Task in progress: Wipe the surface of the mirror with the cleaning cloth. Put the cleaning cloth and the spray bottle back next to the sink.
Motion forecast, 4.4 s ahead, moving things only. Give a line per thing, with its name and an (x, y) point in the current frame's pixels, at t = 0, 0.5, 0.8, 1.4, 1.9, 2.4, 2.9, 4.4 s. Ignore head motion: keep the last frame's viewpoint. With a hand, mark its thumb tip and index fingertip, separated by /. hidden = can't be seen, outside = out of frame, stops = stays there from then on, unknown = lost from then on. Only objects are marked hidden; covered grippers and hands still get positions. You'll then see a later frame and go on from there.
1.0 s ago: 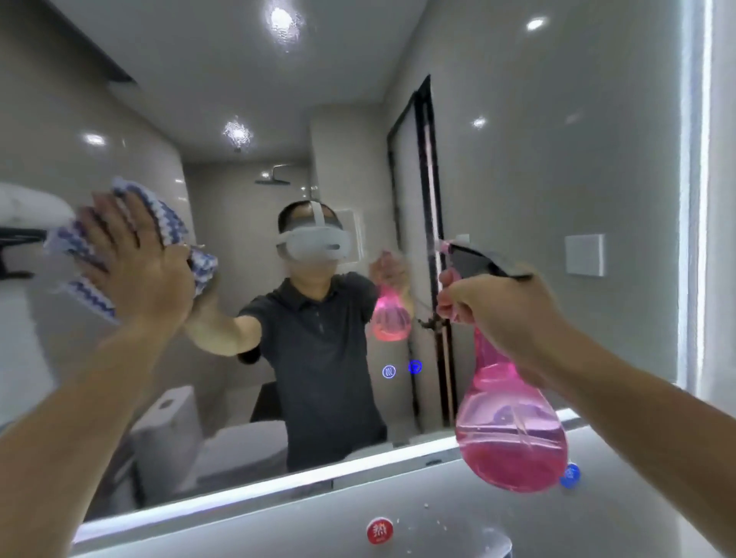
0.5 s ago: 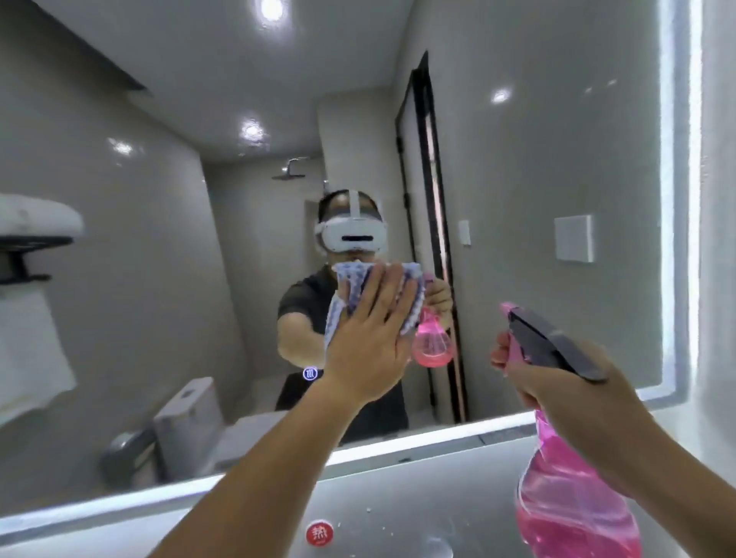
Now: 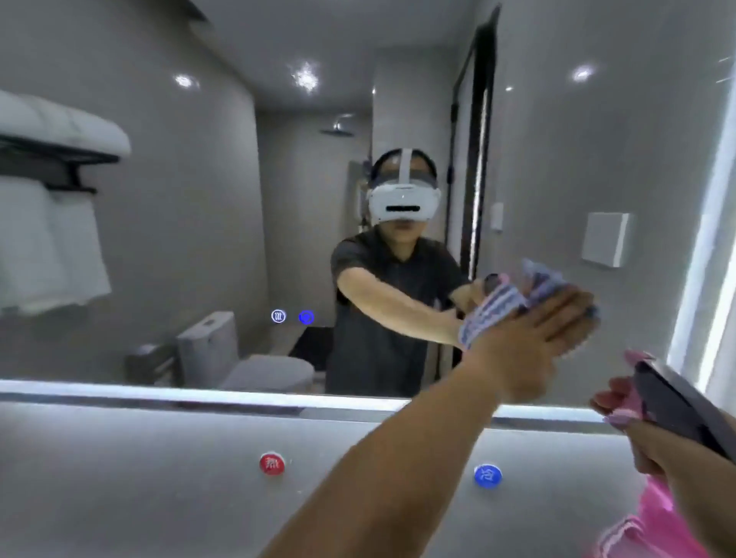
blue and white cleaning cloth: (527, 308) (281, 369) (75, 282) (410, 113) (603, 230) (327, 366) (121, 380) outside
pink spray bottle: (418, 455) (366, 462) (284, 438) (646, 487) outside (437, 436) outside outside
left hand: (541, 348)/(581, 308) (290, 401)/(321, 366) (120, 292)/(95, 262) (459, 136)/(453, 70) (633, 274)/(670, 225) (314, 408)/(358, 371) (137, 412)/(155, 374) outside

